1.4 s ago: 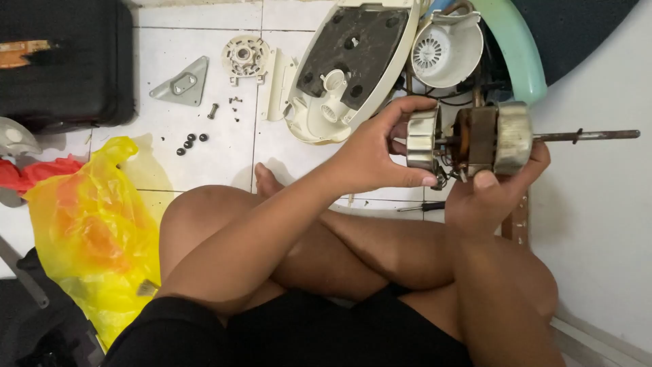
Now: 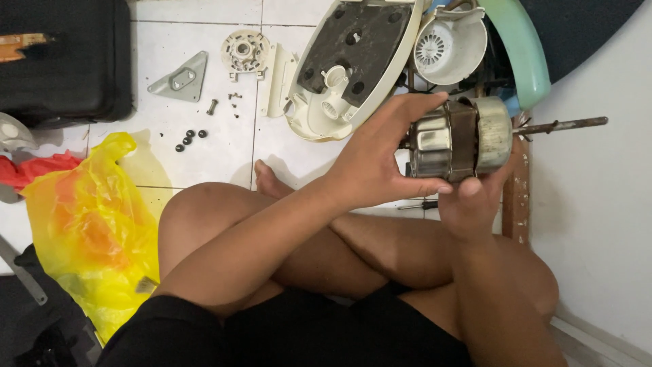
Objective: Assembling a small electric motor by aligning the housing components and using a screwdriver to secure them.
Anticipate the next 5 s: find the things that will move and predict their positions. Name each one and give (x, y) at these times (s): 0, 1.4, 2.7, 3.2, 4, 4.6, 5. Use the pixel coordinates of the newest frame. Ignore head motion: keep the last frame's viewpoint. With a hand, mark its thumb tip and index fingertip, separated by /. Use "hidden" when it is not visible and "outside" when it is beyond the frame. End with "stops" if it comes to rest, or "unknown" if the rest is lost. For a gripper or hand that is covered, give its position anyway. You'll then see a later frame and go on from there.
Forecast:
metal electric fan motor: (461, 140) (456, 132) (461, 135) (456, 132) (454, 133) (447, 136) (440, 139)
left hand: (447, 192)/(444, 96) (446, 179)/(431, 99) (444, 179)/(454, 104) (442, 180)/(445, 94) (433, 171)/(460, 122) (439, 175)/(447, 95) (442, 165)/(418, 77)
right hand: (472, 183)/(492, 125) (497, 149)/(472, 112) (514, 141)/(488, 105) (498, 144)/(471, 111) (488, 151)/(459, 114) (491, 138)/(456, 104) (493, 136)/(455, 104)

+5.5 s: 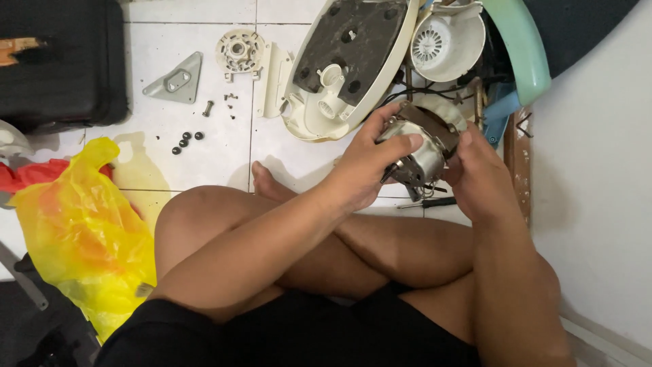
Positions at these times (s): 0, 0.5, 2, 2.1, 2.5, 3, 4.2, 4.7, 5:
metal electric fan motor: (423, 141) (429, 139) (429, 133) (440, 134) (457, 157) (458, 160) (447, 164) (455, 165) (467, 181)
left hand: (422, 139)/(406, 106) (437, 145)/(409, 97) (393, 127)/(393, 99) (433, 135)/(414, 93) (434, 212)/(460, 116) (428, 188)/(445, 129) (440, 191)/(440, 131) (436, 196)/(436, 143) (438, 213)/(441, 160)
right hand: (473, 134)/(445, 114) (480, 123)/(443, 112) (415, 196)/(465, 105) (445, 183)/(477, 101) (498, 184)/(466, 106) (502, 191)/(468, 104) (461, 204)/(463, 115) (512, 194)/(470, 106) (574, 162)/(469, 115)

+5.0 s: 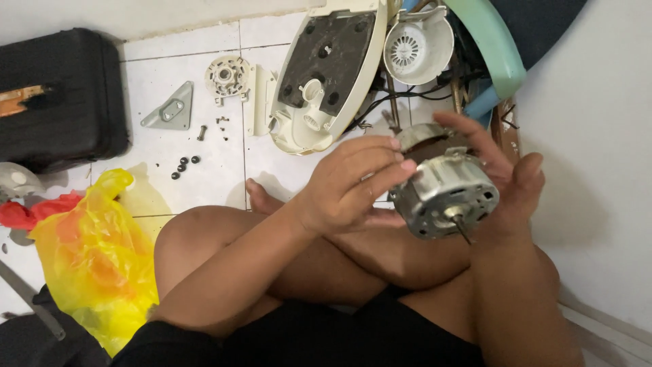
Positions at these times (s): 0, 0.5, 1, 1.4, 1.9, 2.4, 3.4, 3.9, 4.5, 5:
metal electric fan motor: (440, 183) (434, 175) (432, 173) (429, 173) (391, 210) (374, 218) (426, 150) (419, 158) (419, 157) (410, 154)
left hand: (415, 217)/(411, 165) (419, 197)/(394, 160) (419, 192)/(391, 156) (414, 217)/(407, 144) (368, 208)/(395, 178) (350, 212)/(374, 183) (426, 189)/(419, 119) (416, 190)/(416, 132) (423, 208)/(387, 103) (403, 188)/(390, 120)
right hand: (541, 156)/(441, 117) (456, 227)/(451, 114) (455, 214)/(454, 120) (454, 200)/(447, 123) (420, 222)/(392, 157) (392, 250)/(375, 169) (485, 155)/(448, 117) (475, 163)/(437, 119) (441, 176)/(448, 119) (439, 179)/(445, 117)

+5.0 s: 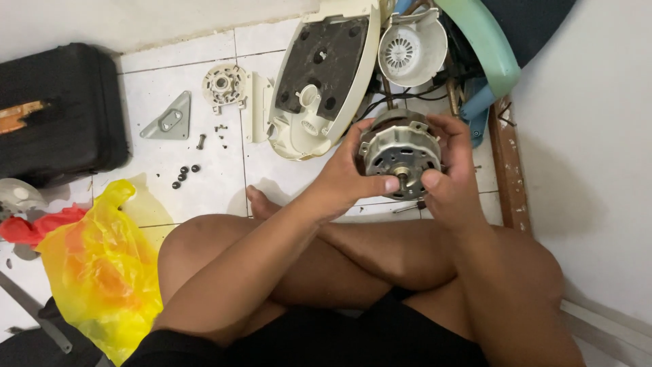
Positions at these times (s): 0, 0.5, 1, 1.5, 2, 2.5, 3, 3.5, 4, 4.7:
metal electric fan motor: (400, 154) (381, 157) (329, 157) (333, 163) stops
left hand: (395, 187)/(380, 122) (374, 175)/(363, 128) (330, 171)/(315, 135) (335, 180)/(318, 138) (337, 179)/(320, 138) (338, 178)/(319, 135) (336, 180)/(319, 138) (339, 183)/(323, 140) stops
right hand: (428, 177)/(433, 116) (486, 121)/(486, 113) (475, 160)/(467, 156) (482, 158)/(482, 158) (473, 155)/(476, 149) (472, 161)/(465, 157) (455, 159)/(459, 148) (453, 141)/(457, 147) (460, 136)/(453, 151) (450, 151)/(455, 151)

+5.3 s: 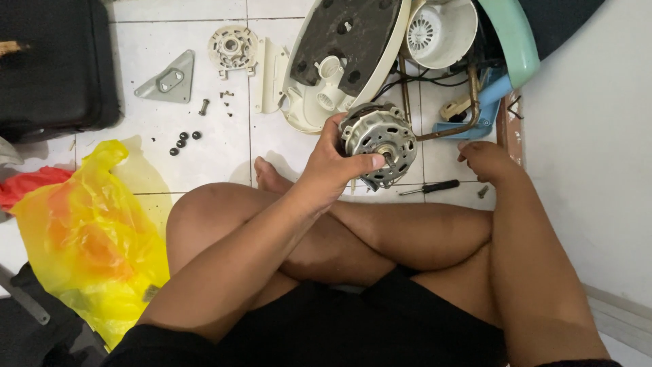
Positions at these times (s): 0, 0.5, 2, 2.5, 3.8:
right hand: (465, 146)/(461, 158) (458, 143)/(457, 162) (459, 152)/(462, 156) (468, 169)/(456, 156) (454, 151)/(453, 153)

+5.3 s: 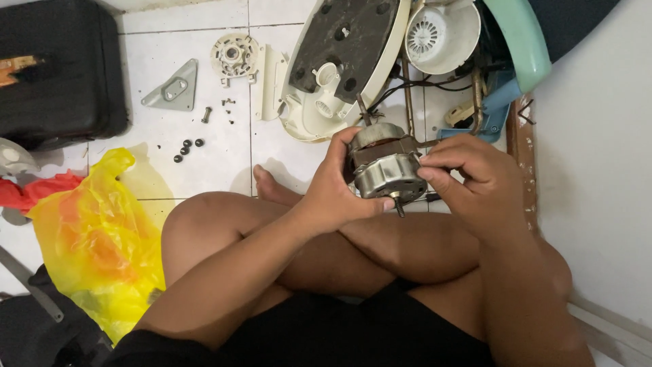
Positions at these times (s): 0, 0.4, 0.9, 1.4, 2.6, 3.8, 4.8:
metal electric fan motor: (386, 163) (389, 176) (387, 188) (372, 164) (376, 183) (401, 218) (418, 220)
small metal screw: (419, 158) hidden hidden hidden hidden (439, 200) (458, 203)
left hand: (394, 207)/(365, 131) (395, 220)/(372, 137) (387, 219)/(372, 160) (373, 201)/(352, 124) (371, 241)/(364, 138) (378, 267)/(399, 176) (402, 254)/(415, 187)
right hand: (420, 172)/(423, 162) (425, 183)/(421, 150) (421, 202)/(440, 170) (499, 117)/(492, 108) (424, 125)/(421, 128) (455, 218)/(445, 204) (468, 208)/(459, 199)

